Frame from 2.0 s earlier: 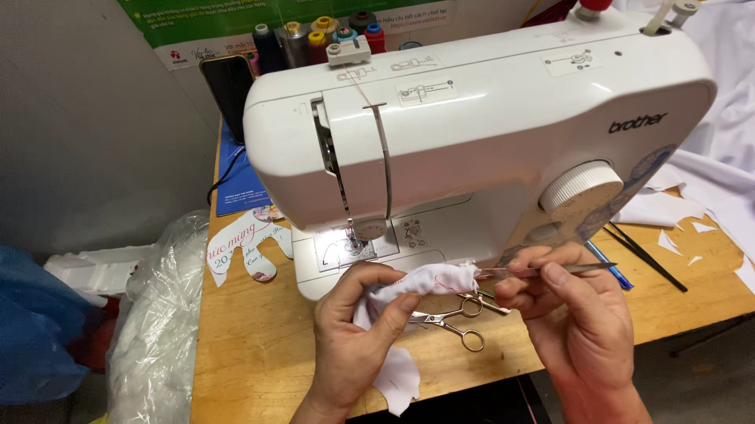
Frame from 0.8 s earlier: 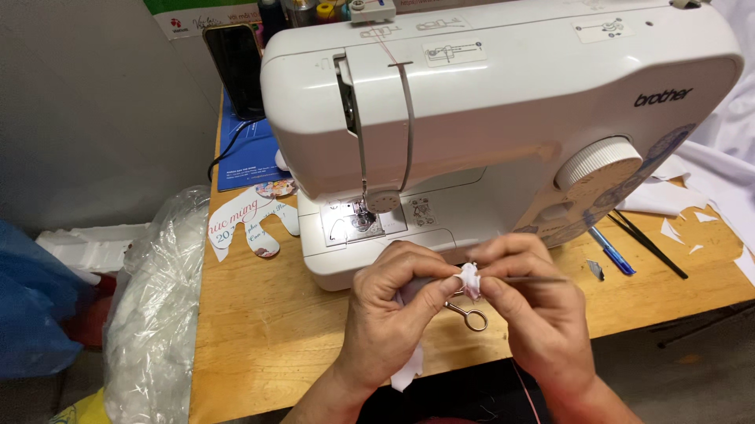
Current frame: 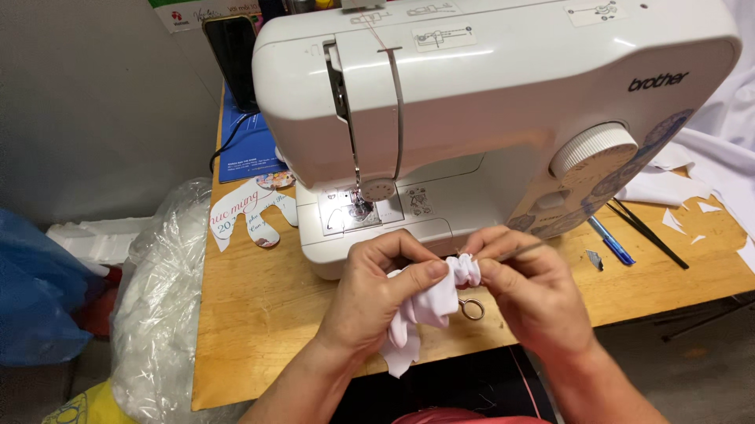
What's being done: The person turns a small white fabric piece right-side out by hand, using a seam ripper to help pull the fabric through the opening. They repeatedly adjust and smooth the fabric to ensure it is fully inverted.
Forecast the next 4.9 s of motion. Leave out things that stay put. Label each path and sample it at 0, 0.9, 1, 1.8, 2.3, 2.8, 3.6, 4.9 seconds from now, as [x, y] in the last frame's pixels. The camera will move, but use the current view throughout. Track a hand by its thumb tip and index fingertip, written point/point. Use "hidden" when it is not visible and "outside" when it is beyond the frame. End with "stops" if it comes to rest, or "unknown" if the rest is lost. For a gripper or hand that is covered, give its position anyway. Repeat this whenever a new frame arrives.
small white fabric piece: [427, 300] [437, 296] [437, 294] [436, 317] [434, 302] [444, 300] [429, 295] [428, 308]
thin metal seam ripper: [519, 251] [559, 293] [561, 279] [537, 259] [560, 264] [573, 294] [551, 251] [534, 246]
left hand: [445, 266]/[434, 270] [437, 262]/[427, 258] [437, 259]/[427, 257] [457, 274]/[451, 272] [448, 264]/[443, 264] [447, 264]/[444, 238] [457, 247]/[454, 247] [436, 284]/[442, 270]
right hand: [483, 269]/[480, 269] [520, 285]/[524, 275] [521, 277]/[523, 268] [496, 279]/[496, 276] [516, 274]/[512, 269] [539, 290]/[545, 278] [510, 257]/[506, 258] [502, 257]/[501, 255]

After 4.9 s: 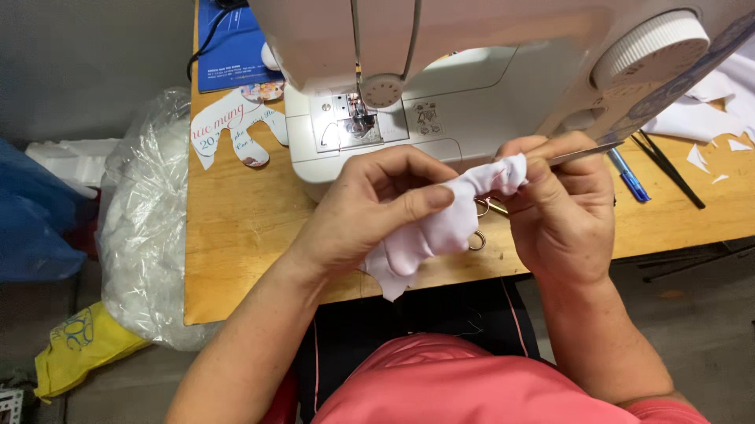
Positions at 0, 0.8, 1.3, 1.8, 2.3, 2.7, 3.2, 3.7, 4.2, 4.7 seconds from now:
small white fabric piece: [436, 224] [438, 231] [423, 231] [428, 223] [428, 195] [439, 186] [426, 186] [430, 188] [425, 195] [428, 195]
thin metal seam ripper: [573, 155] [541, 151] [507, 154] [514, 145] [539, 151] [535, 168] hidden hidden hidden hidden
left hand: [449, 197]/[457, 182] [455, 186]/[446, 194] [431, 172]/[423, 185] [444, 177]/[436, 183] [393, 191]/[418, 157] [439, 200]/[430, 160] [421, 185]/[415, 163] [437, 194]/[421, 173] [415, 188]/[410, 170] [428, 190]/[415, 163]
right hand: [532, 168]/[530, 167] [504, 176]/[501, 184] [490, 180]/[480, 185] [487, 173]/[484, 183] [512, 162]/[505, 166] [506, 174]/[501, 174] [486, 200]/[481, 196] [483, 206]/[473, 208] [493, 212]/[482, 208] [481, 219]/[474, 200]

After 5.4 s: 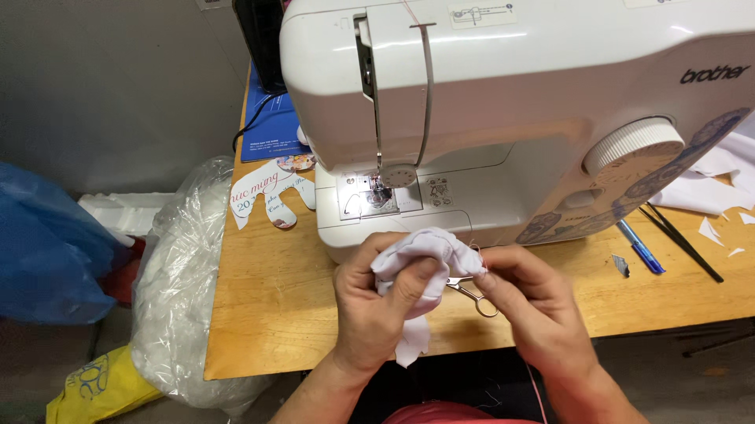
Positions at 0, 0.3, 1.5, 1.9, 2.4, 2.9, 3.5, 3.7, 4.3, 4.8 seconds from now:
small white fabric piece: [431, 261] [433, 264] [440, 263] [435, 265] [444, 262] [443, 269] [440, 261] [450, 264] stops
left hand: [432, 265]/[423, 253] [446, 270]/[443, 263] [467, 269]/[460, 256] [423, 248]/[431, 252] [444, 257]/[451, 260] [431, 250]/[465, 238] [422, 243]/[427, 225] [440, 256]/[445, 235] [428, 256]/[434, 238] [425, 258]/[429, 233]
right hand: [481, 278]/[469, 267] [486, 285]/[474, 270] [485, 286]/[475, 278] [487, 280]/[474, 271] [478, 288]/[471, 281] [477, 285]/[468, 289] [490, 280]/[479, 282] [486, 282]/[475, 282] [485, 288]/[476, 285] [480, 287]/[468, 286]

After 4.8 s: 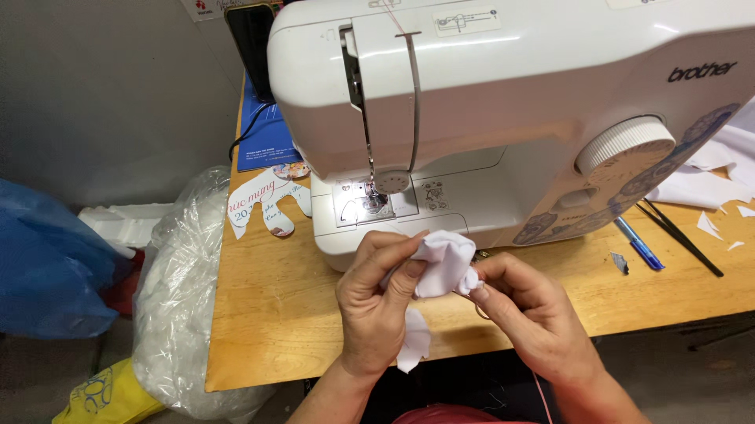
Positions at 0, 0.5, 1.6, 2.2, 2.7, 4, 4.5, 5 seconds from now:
small white fabric piece: [441, 270] [456, 273] [460, 269] [439, 271] [445, 272] [460, 277] [438, 270] [459, 281]
left hand: [420, 264]/[422, 240] [439, 277]/[445, 263] [445, 272]/[435, 287] [413, 250]/[415, 260] [425, 265]/[430, 257] [445, 273]/[440, 271] [437, 268]/[388, 207] [458, 269]/[443, 276]
right hand: [476, 291]/[464, 290] [485, 290]/[478, 293] [484, 288]/[479, 282] [485, 291]/[476, 282] [482, 293]/[469, 283] [478, 301]/[469, 293] [483, 289]/[476, 279] [488, 289]/[483, 272]

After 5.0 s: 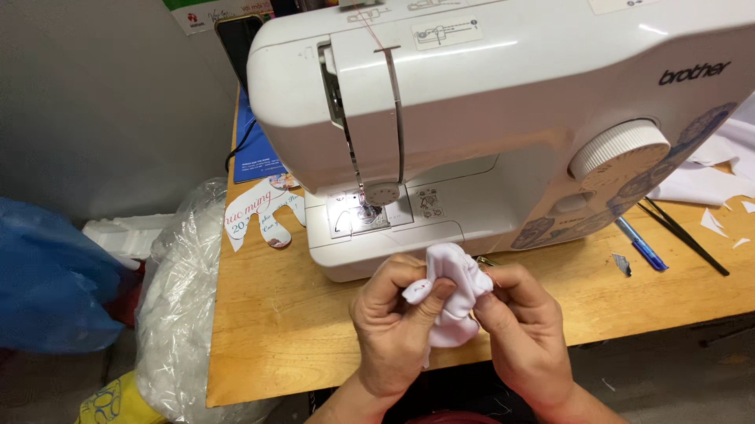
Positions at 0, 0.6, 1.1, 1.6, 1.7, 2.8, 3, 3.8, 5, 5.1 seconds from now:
small white fabric piece: [451, 294] [437, 288] [434, 286] [450, 286] [439, 280] [441, 300] [424, 292] [435, 266] [444, 296] [440, 299]
thin metal seam ripper: hidden hidden hidden hidden hidden hidden hidden [459, 285] [516, 270] [509, 267]
left hand: [448, 284]/[434, 291] [431, 275]/[423, 263] [426, 273]/[419, 252] [446, 277]/[443, 277] [431, 267]/[430, 268] [447, 281]/[451, 253] [422, 268]/[424, 254] [431, 284]/[435, 278] [420, 269]/[419, 274] [419, 270]/[418, 274]
right hand: [482, 301]/[476, 284] [472, 295]/[463, 285] [472, 288]/[465, 283] [473, 285]/[472, 286] [464, 277]/[461, 277] [470, 285]/[470, 283] [463, 279]/[462, 285] [457, 276]/[448, 265] [464, 277]/[469, 281] [463, 282]/[463, 284]

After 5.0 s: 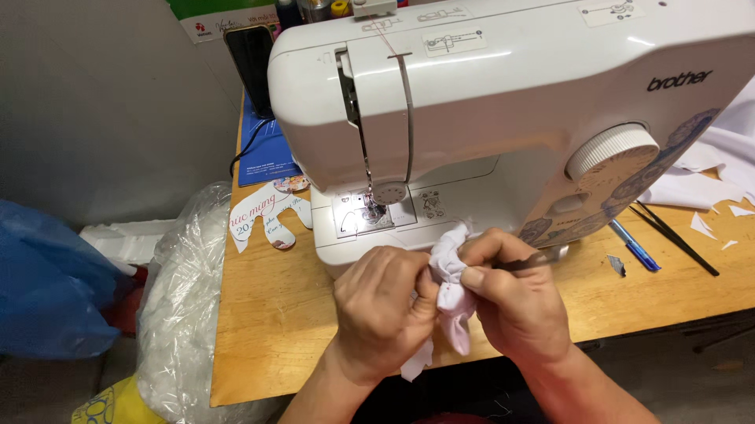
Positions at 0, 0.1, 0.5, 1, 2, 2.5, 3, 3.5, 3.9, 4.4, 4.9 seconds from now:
small white fabric piece: [449, 289] [446, 291] [438, 280] [429, 267] [440, 291] [446, 288] [429, 253] [452, 264] [447, 252] [447, 275] [427, 247]
thin metal seam ripper: [517, 264] [510, 261] [469, 330] [440, 318] [515, 296] [528, 272] [473, 315] [505, 297] [515, 297] [529, 295] [453, 301]
left hand: [427, 262]/[426, 267] [426, 263]/[425, 267] [425, 272]/[422, 268] [419, 274]/[419, 274] [418, 267]/[432, 242] [431, 277]/[430, 271] [438, 278]/[436, 268] [435, 270]/[440, 253] [439, 264]/[443, 261] [426, 266]/[424, 263] [448, 280]/[438, 263]
right hand: [467, 271]/[472, 276] [467, 275]/[467, 278] [450, 270]/[456, 266] [445, 254]/[451, 258] [474, 264]/[478, 266] [467, 270]/[469, 269] [457, 262]/[462, 261] [470, 257]/[478, 262] [462, 268]/[470, 269] [468, 262]/[471, 256] [454, 262]/[456, 253]

